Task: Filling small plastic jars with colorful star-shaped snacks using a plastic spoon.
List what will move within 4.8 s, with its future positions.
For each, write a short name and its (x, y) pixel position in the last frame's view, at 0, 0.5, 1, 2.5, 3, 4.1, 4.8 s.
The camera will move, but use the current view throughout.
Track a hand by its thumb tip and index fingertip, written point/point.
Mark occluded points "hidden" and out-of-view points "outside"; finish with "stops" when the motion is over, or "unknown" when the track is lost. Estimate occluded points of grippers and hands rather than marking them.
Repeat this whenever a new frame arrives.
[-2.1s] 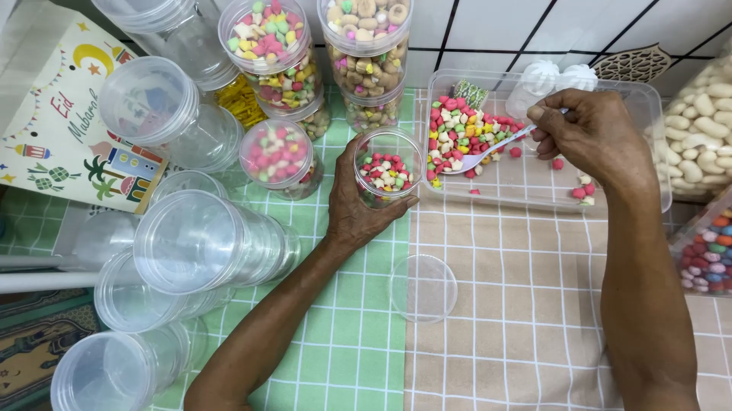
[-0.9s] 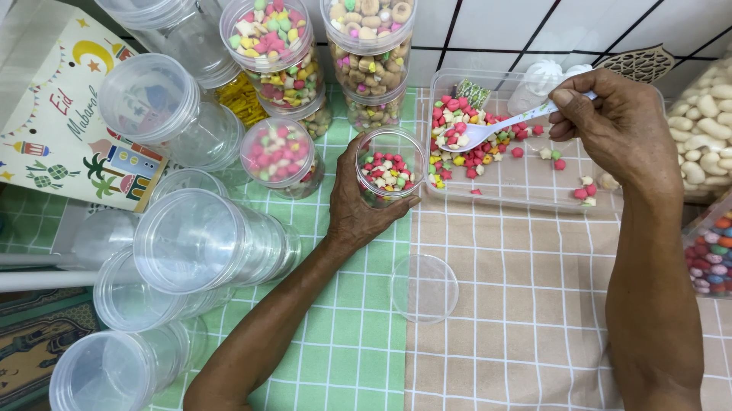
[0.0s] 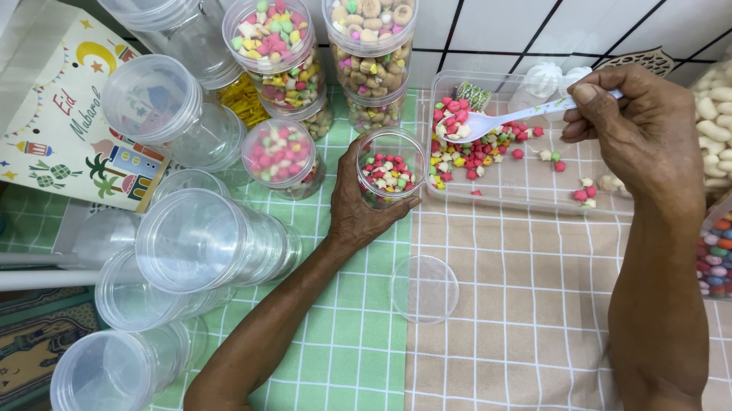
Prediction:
pale lavender plastic spoon: (522, 115) (451, 147) (515, 133) (523, 114) (442, 154) (515, 168) (506, 142)
right hand: (578, 82)/(576, 95) (504, 148)/(507, 142) (563, 102)/(567, 115) (571, 87)/(574, 91) (482, 157)/(485, 147) (537, 119)/(560, 154) (539, 109)/(542, 119)

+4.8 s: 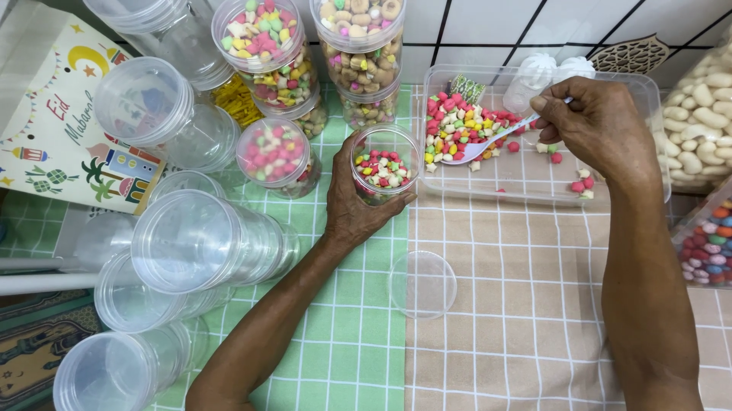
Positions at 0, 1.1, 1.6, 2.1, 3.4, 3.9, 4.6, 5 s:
pale lavender plastic spoon: (501, 135) (505, 117) (510, 112) (488, 126) (508, 161) (484, 145) (491, 126) (494, 121)
right hand: (534, 100)/(537, 110) (544, 85)/(547, 89) (553, 80)/(556, 88) (538, 95)/(543, 99) (531, 114)/(551, 146) (513, 109)/(519, 119) (519, 98)/(524, 103) (524, 96)/(528, 97)

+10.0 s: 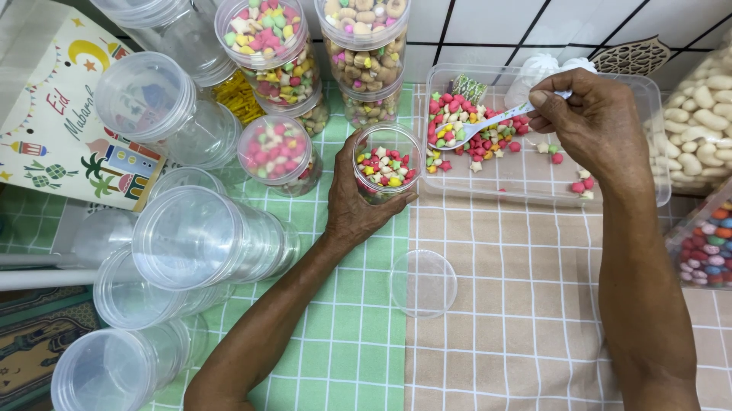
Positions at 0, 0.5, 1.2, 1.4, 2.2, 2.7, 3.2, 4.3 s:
pale lavender plastic spoon: (499, 119) (510, 108) (522, 99) (507, 109) (527, 108) (556, 154) (562, 157) (580, 114)
right hand: (532, 95)/(533, 94) (551, 82)/(556, 85) (570, 70)/(576, 74) (556, 83)/(562, 86) (584, 88)/(598, 79) (589, 96)/(599, 119) (596, 100)/(613, 134) (641, 64)/(640, 81)

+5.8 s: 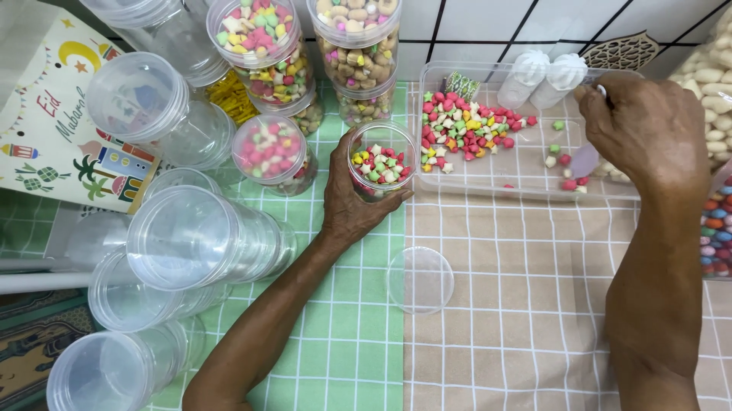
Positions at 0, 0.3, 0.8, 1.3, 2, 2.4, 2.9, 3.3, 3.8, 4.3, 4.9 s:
pale lavender plastic spoon: (591, 139) (605, 137) (592, 151) (560, 137) (588, 153) (589, 155) (525, 140) (515, 127) (504, 121) (487, 146) (529, 155)
right hand: (589, 90)/(611, 121) (620, 73)/(638, 107) (598, 90)/(613, 122) (584, 76)/(603, 100) (585, 93)/(599, 122) (594, 89)/(608, 127) (534, 83)/(566, 119) (547, 117)/(552, 111) (545, 113)/(538, 112) (530, 133)/(515, 127) (556, 115)/(566, 140)

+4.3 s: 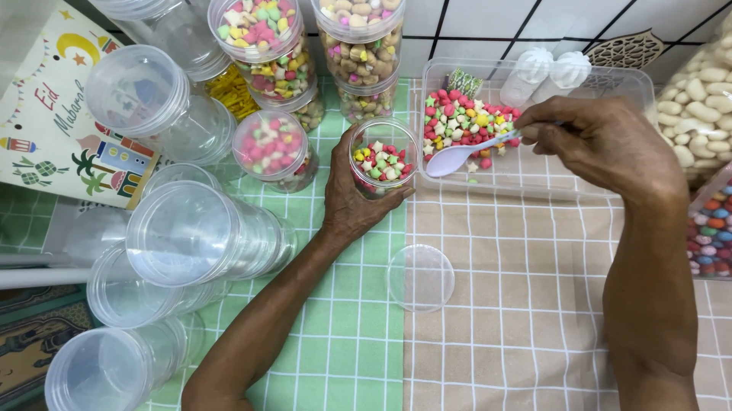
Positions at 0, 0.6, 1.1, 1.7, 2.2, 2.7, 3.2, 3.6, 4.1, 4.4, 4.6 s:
pale lavender plastic spoon: (489, 143) (532, 152) (526, 116) (514, 112) stops
right hand: (533, 131)/(517, 124) (559, 112)/(568, 138) (559, 87)/(563, 98) (542, 88)/(542, 92) (540, 88)/(540, 94) (539, 93)/(541, 97) (538, 92)/(540, 99) (536, 92)/(537, 98) (538, 93)/(540, 97) (541, 89)/(542, 95) (542, 87)/(543, 95)

